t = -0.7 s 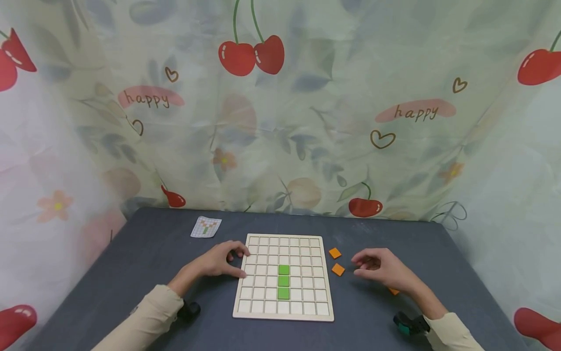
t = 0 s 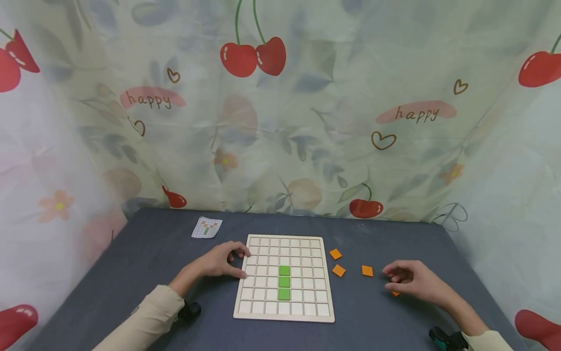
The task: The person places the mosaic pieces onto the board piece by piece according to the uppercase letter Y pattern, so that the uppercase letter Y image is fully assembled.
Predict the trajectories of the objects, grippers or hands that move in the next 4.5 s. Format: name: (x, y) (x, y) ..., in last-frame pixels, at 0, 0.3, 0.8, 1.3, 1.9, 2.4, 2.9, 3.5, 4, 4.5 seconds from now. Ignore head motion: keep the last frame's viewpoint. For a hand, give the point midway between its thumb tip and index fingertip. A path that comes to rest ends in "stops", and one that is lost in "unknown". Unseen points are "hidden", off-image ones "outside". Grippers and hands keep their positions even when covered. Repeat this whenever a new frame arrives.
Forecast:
orange square mosaic tile: (395, 292) (395, 292) (395, 292) (395, 290) (396, 290) (392, 285) (379, 277) (360, 271) (338, 268) (322, 266)
right hand: (381, 275) (386, 280) (388, 283) (389, 284) (389, 286) (386, 282) (373, 274) (354, 269) (335, 266) (318, 265)

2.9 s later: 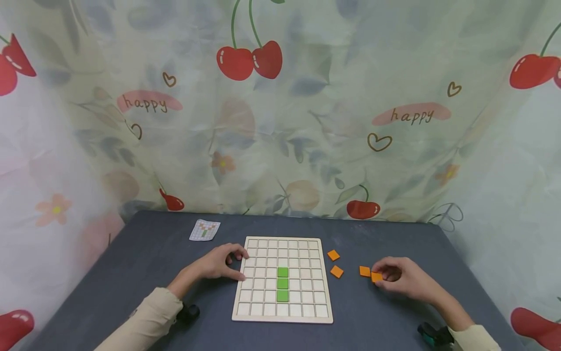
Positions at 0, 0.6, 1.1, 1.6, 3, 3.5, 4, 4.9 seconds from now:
orange square mosaic tile: (377, 277) (358, 272) (336, 269) (320, 268) (279, 254) (269, 252) (264, 252) (262, 252)
right hand: (371, 274) (352, 269) (333, 267) (316, 266) (278, 252) (268, 249) (263, 248) (262, 248)

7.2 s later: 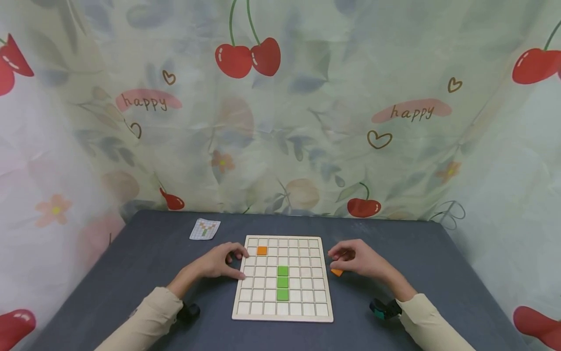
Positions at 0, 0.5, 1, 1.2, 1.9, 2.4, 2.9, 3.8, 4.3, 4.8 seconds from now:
orange square mosaic tile: (365, 270) (365, 270) (365, 270) (365, 270) (365, 270) (362, 266) (346, 263) (317, 262) (301, 262) (291, 259)
right hand: (329, 258) (348, 259) (358, 261) (359, 264) (359, 268) (356, 264) (342, 261) (314, 261) (299, 261) (289, 259)

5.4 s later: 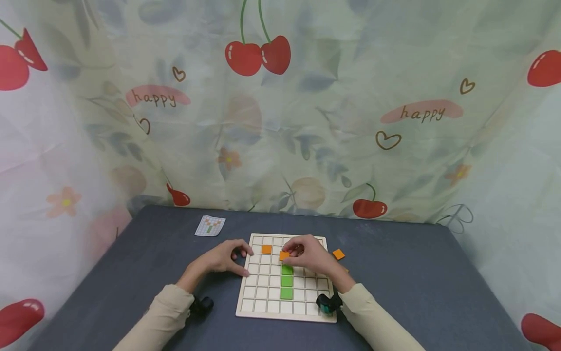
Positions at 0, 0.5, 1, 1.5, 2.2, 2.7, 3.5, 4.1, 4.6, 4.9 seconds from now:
right hand: (283, 255) (277, 255) (275, 255) (274, 255) (274, 257) (274, 257) (295, 255) (327, 262) (341, 267) (338, 268)

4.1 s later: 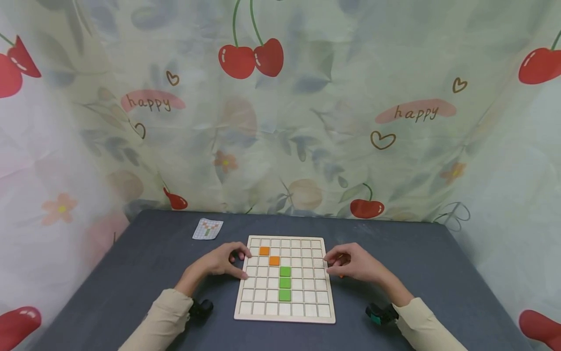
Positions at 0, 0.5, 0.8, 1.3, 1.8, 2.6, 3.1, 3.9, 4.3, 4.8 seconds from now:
orange square mosaic tile: (340, 271) (340, 271) (340, 271) (339, 270) (341, 270) (339, 268) (331, 263) (316, 261) (307, 261) (298, 260)
right hand: (324, 263) (338, 267) (336, 269) (335, 268) (336, 268) (335, 266) (327, 262) (313, 259) (303, 259) (295, 257)

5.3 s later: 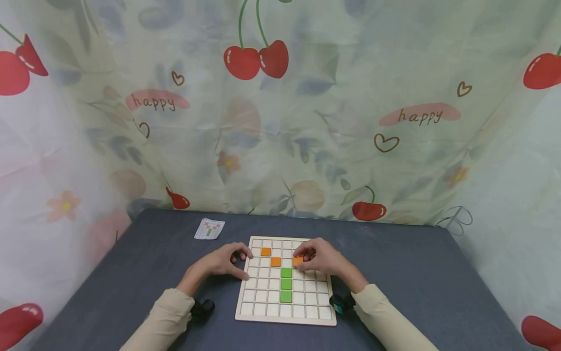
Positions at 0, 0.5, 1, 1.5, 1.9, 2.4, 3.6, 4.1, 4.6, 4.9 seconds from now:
right hand: (294, 258) (295, 260) (295, 260) (294, 260) (295, 259) (305, 257) (337, 252) stops

